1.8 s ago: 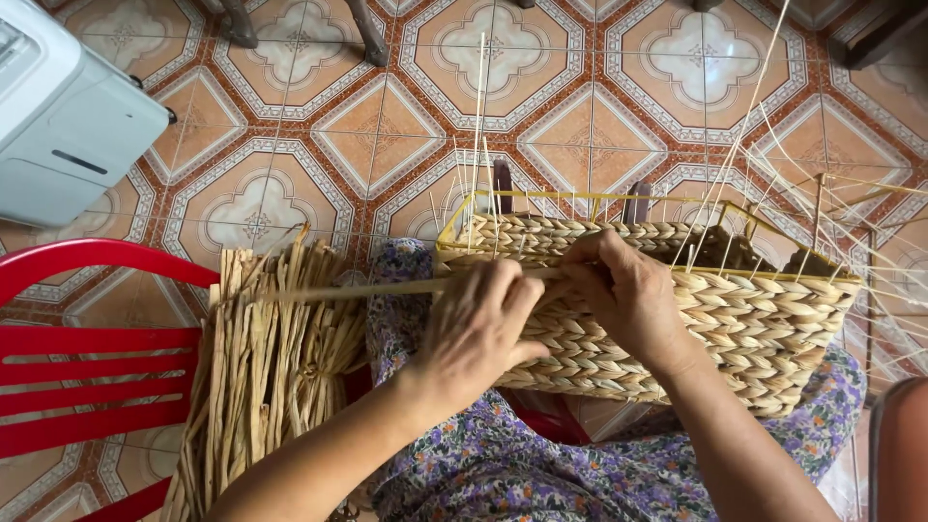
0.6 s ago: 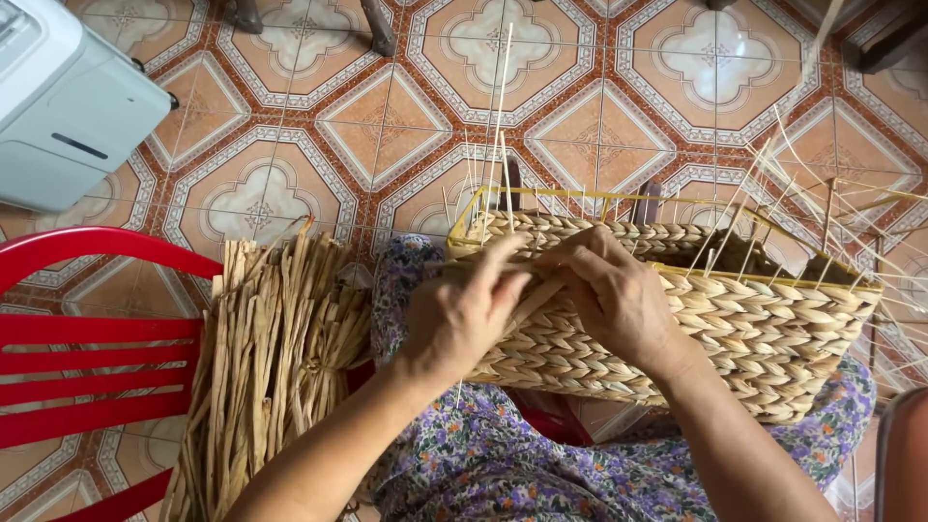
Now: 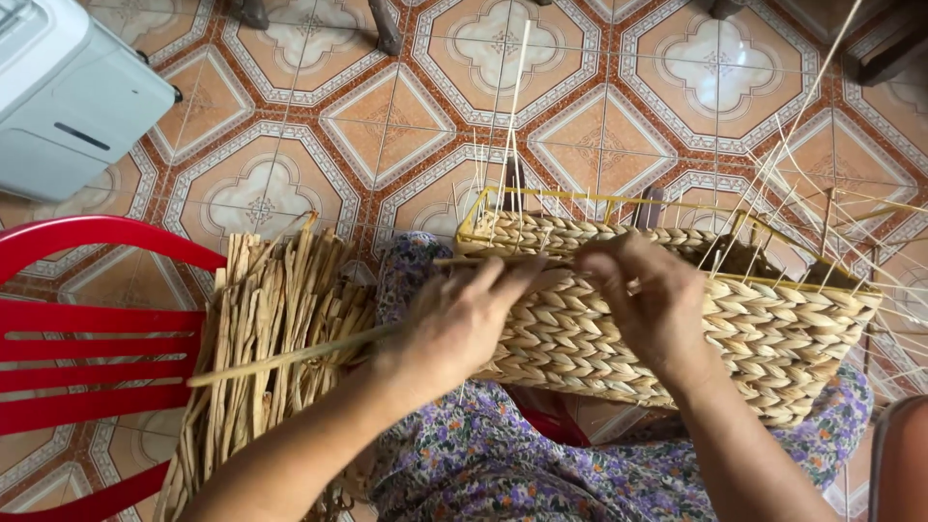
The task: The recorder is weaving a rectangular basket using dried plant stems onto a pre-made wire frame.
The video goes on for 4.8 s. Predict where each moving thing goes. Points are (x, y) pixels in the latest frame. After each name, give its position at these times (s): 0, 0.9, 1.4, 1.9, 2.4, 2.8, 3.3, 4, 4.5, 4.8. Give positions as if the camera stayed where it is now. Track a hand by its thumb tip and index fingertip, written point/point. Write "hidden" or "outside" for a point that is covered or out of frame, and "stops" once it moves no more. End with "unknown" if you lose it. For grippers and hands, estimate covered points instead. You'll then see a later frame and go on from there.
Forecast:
long dried plant stem: (348, 345) (326, 243) (331, 295) (409, 256) (396, 267) (413, 258) (486, 270) (472, 296) (461, 296) (471, 299)
left hand: (490, 299)/(527, 257) (548, 291)/(520, 274) (544, 282)/(542, 277) (470, 269)/(445, 249) (515, 314)/(497, 271) (491, 263)/(504, 243) (519, 282)/(520, 268) (472, 266)/(463, 270) (453, 256)/(446, 258) (454, 265)/(444, 266)
right hand: (588, 266)/(583, 253) (564, 264)/(567, 245) (558, 256)/(556, 245) (553, 257)/(561, 250) (563, 256)/(569, 238) (529, 253)/(530, 243) (526, 253)/(524, 242) (534, 261)/(543, 250) (866, 360)/(829, 356) (850, 405)/(806, 395)

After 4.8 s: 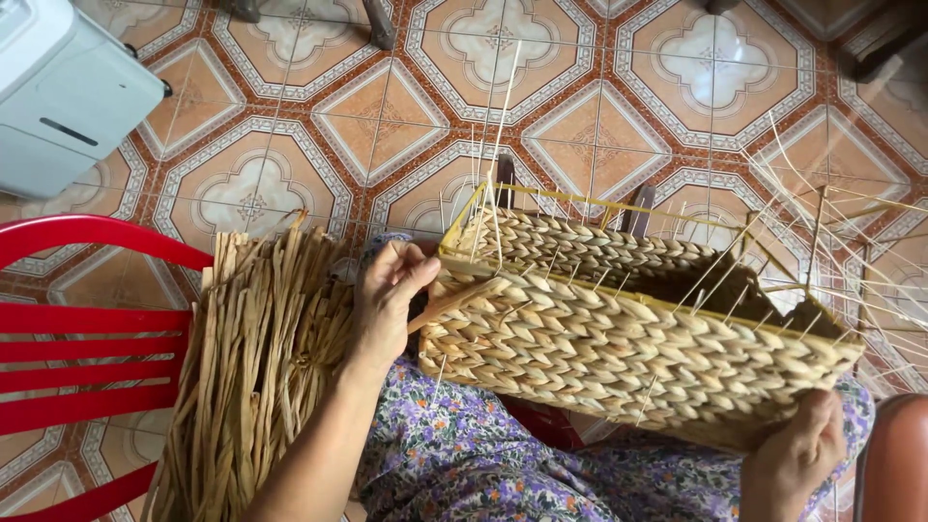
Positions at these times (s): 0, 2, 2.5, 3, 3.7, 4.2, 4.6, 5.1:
woven rectangular basket on wire frame: (635, 319) (542, 345) (551, 336) (554, 325) (558, 321) (558, 321) (584, 338) (584, 338)
long dried plant stem: (452, 302) (398, 321) (400, 319) (397, 324) (393, 330) (394, 328) (413, 323) (413, 323)
long dried plant stem: hidden hidden hidden hidden hidden hidden (232, 263) (447, 313)
left hand: (435, 267)/(425, 268) (417, 263)/(414, 266) (419, 264)/(415, 270) (407, 262)/(407, 267) (322, 270)/(322, 264) (271, 309)/(274, 310) (226, 293)/(237, 289) (425, 438)/(433, 435)

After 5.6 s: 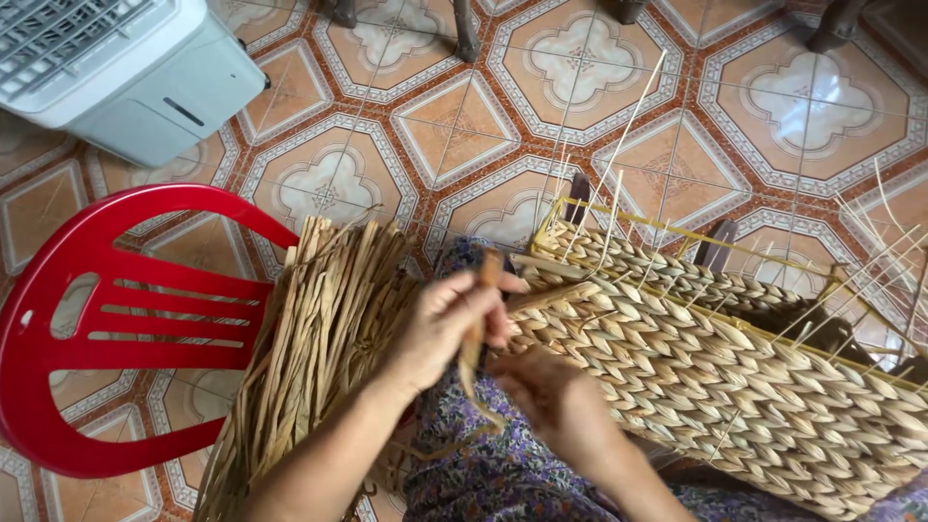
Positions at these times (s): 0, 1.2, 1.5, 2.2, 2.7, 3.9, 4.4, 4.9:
long dried plant stem: (529, 300) hidden hidden (420, 269) (497, 258) (428, 288) (453, 285) (478, 282)
long dried plant stem: (471, 348) (507, 279) (463, 264) (448, 237) (439, 188) (428, 242) (419, 244) (476, 225)
left hand: (484, 290)/(507, 281) (578, 284)/(568, 268) (542, 303)/(566, 269) (538, 245)/(538, 254) (512, 212)/(497, 205) (532, 286)/(536, 243) (521, 258)/(518, 254) (530, 281)/(512, 251)
right hand: (513, 380)/(512, 373) (588, 293)/(600, 282) (599, 255)/(606, 248) (571, 262)/(578, 255) (583, 259)/(590, 245) (576, 251)/(588, 239) (543, 264)/(547, 241) (556, 252)/(555, 244)

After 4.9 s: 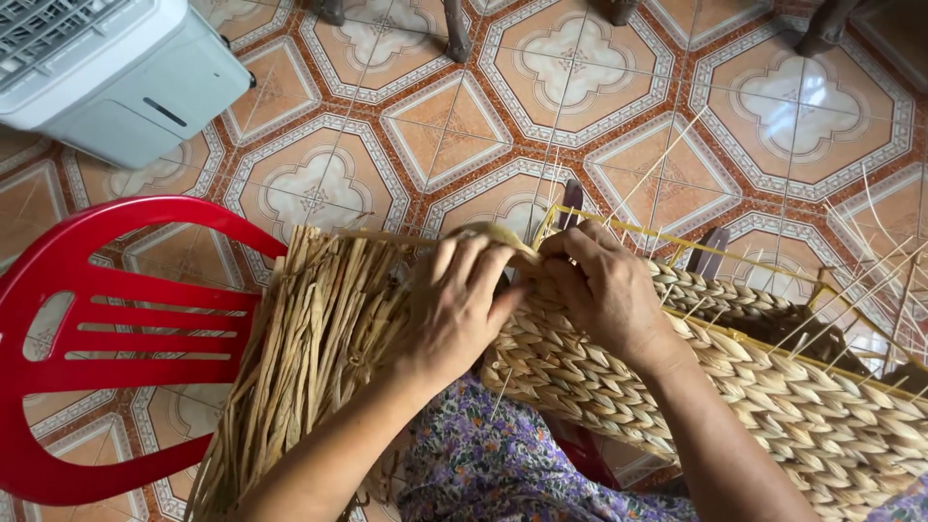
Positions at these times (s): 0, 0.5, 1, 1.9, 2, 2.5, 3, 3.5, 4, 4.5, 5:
long dried plant stem: (472, 289) (497, 285) (435, 306) (435, 332) (439, 341) (450, 342) (472, 337) (472, 339) (473, 342) (546, 290) (510, 316)
long dried plant stem: (471, 232) (450, 224) (487, 230) (479, 261) (482, 268) (485, 272) (465, 309) (440, 348) (480, 316) (474, 309) (534, 315)
left hand: (526, 287)/(507, 258) (487, 240)/(480, 229) (529, 267)/(517, 274) (545, 263)/(542, 254) (548, 263)/(543, 254) (541, 264)/(527, 257) (539, 270)/(532, 258) (541, 272)/(537, 262) (541, 272)/(533, 258) (517, 257)/(520, 254) (519, 254)/(518, 245)
right hand: (551, 258)/(551, 251) (556, 259)/(560, 241) (549, 268)/(553, 255) (732, 105)/(717, 119) (662, 146)/(645, 149) (558, 264)/(549, 261) (561, 256)/(553, 253) (574, 246)/(559, 232) (560, 253)/(551, 242) (544, 252)/(538, 245) (532, 251)/(534, 253)

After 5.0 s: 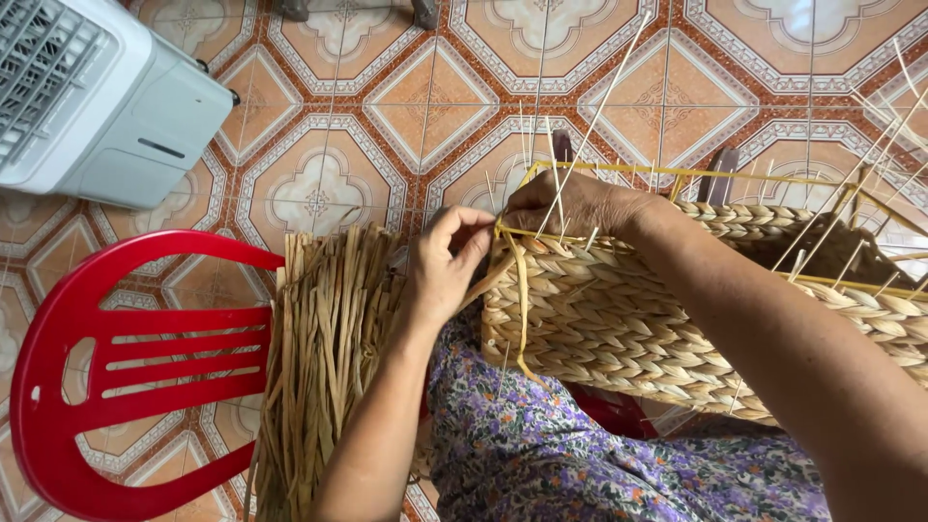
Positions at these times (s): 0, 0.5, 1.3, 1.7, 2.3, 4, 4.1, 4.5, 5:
long dried plant stem: (481, 286) (481, 286) (481, 286) (461, 309) hidden hidden hidden hidden hidden
long dried plant stem: (519, 290) (411, 233) (464, 233) (469, 226) (478, 224) (431, 199) stops
left hand: (492, 232)/(490, 223) (312, 230)/(314, 236) (487, 240)/(485, 228) (472, 227)/(464, 224) (484, 233)/(486, 225) (522, 309)/(512, 293) (514, 303)/(504, 299) (496, 296)/(487, 294) (492, 287)/(484, 284)
right hand: (504, 226)/(511, 227) (511, 235)/(508, 224) (715, 108)/(705, 101) (530, 221)/(509, 187) (524, 236)/(509, 195) unknown

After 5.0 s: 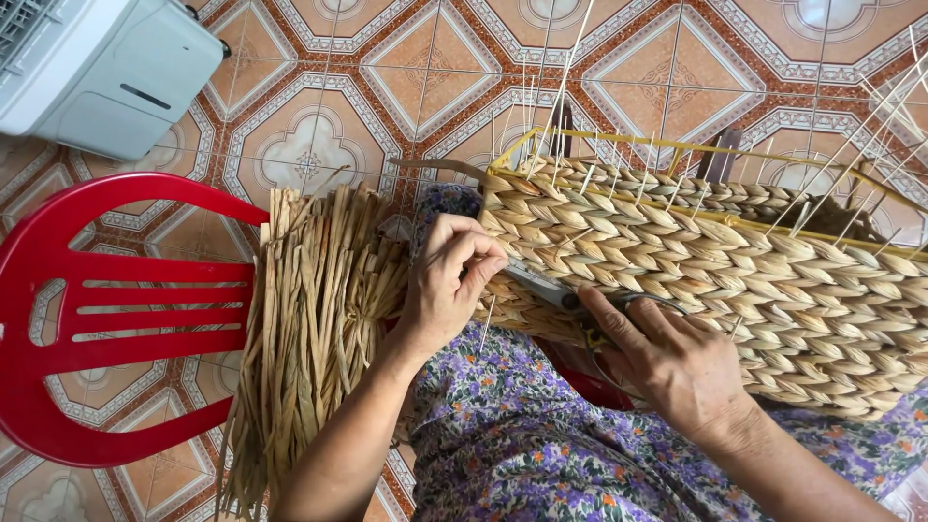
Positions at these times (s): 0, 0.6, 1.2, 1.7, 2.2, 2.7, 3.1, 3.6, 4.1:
woven rectangular basket on wire frame: (699, 276) (695, 276) (695, 276) (722, 276) (747, 280) (728, 267) (725, 264) (718, 259) (711, 260)
metal scissors with dark handles: (570, 300) (565, 309) (520, 321) (694, 288) (664, 287) (870, 406) (850, 393) (823, 374) (907, 426)
left hand: (500, 256)/(492, 252) (472, 281)/(463, 272) (437, 261)/(436, 260) (572, 265)/(554, 238) (596, 234)/(586, 231) (709, 361)/(705, 334) (784, 308)/(790, 296) (806, 301)/(785, 294) (754, 405)/(769, 378)
right hand: (598, 353)/(585, 290) (597, 362)/(575, 291) (577, 355)/(529, 301) (720, 341)/(715, 277) (696, 342)/(687, 274) (868, 459)/(909, 396) (856, 448)/(884, 384) (834, 436)/(859, 372) (887, 467)/outside

